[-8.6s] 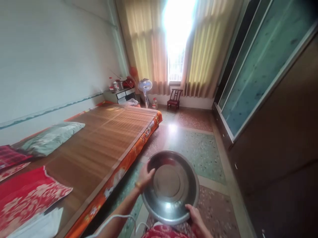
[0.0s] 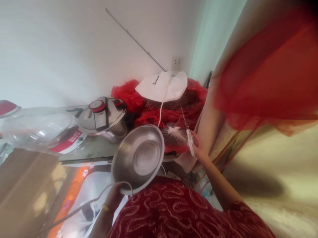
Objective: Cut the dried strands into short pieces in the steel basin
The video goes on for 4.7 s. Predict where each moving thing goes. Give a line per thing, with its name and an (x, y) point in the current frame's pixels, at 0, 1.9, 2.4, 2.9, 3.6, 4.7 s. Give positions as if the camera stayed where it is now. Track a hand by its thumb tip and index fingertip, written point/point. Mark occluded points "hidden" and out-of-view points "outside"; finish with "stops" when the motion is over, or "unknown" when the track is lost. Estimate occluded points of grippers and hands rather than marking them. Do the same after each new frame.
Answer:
steel basin: hidden (183, 151) (186, 149) (185, 150) (180, 151) (172, 151)
scissors: (188, 134) (225, 156) (225, 154) (224, 163) (218, 162) (215, 163)
white power cord: (160, 119) (122, 115) (125, 134) (83, 131) (99, 125) (98, 122)
right hand: (186, 142)/(188, 131) (216, 161)/(219, 151) (213, 165)/(216, 156) (212, 166)/(214, 155) (208, 163)/(210, 154) (207, 159)/(211, 153)

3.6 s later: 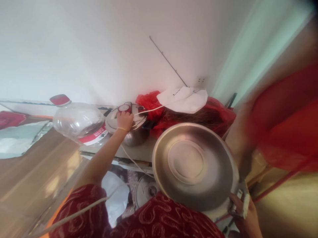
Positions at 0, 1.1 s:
steel basin: (195, 169) (186, 167)
left hand: (133, 118)/(133, 119) (198, 105)/(198, 106)

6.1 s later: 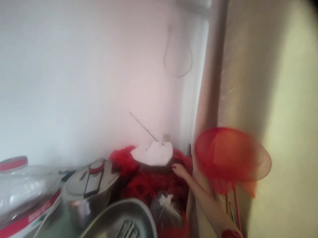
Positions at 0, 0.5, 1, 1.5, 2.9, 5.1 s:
white paper sheet: (153, 153) (151, 143) (151, 142) (156, 148) stops
large red plastic bag: (157, 178) (157, 178) (157, 178) (157, 178) (170, 174) (169, 171)
right hand: (174, 169)/(169, 169) (160, 153)/(156, 148) (162, 143)/(160, 142) (165, 151)/(164, 154) (191, 169)/(188, 167) (180, 183)/(179, 175)

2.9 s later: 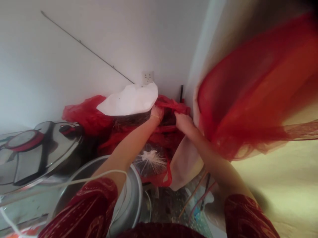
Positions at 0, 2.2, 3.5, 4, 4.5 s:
bunch of dried strands: hidden (158, 125) (150, 121) (136, 122) hidden
left hand: (163, 110)/(162, 108) (157, 132)/(159, 125) (144, 133)/(145, 118) (145, 125)/(147, 121) unknown
right hand: (178, 119)/(174, 116) (164, 133)/(163, 125) (148, 125)/(149, 119) (151, 133)/(146, 120) (147, 128)/(143, 115)

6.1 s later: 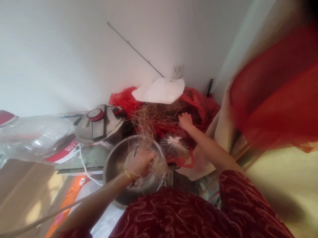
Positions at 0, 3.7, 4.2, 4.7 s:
bunch of dried strands: (148, 149) (75, 206) (121, 181) (142, 169)
left hand: (153, 164)/(154, 162) (47, 211)/(38, 223) unknown
right hand: (179, 121)/(178, 117) (172, 119)/(169, 110) (173, 120)/(169, 112) (171, 134)/(168, 128)

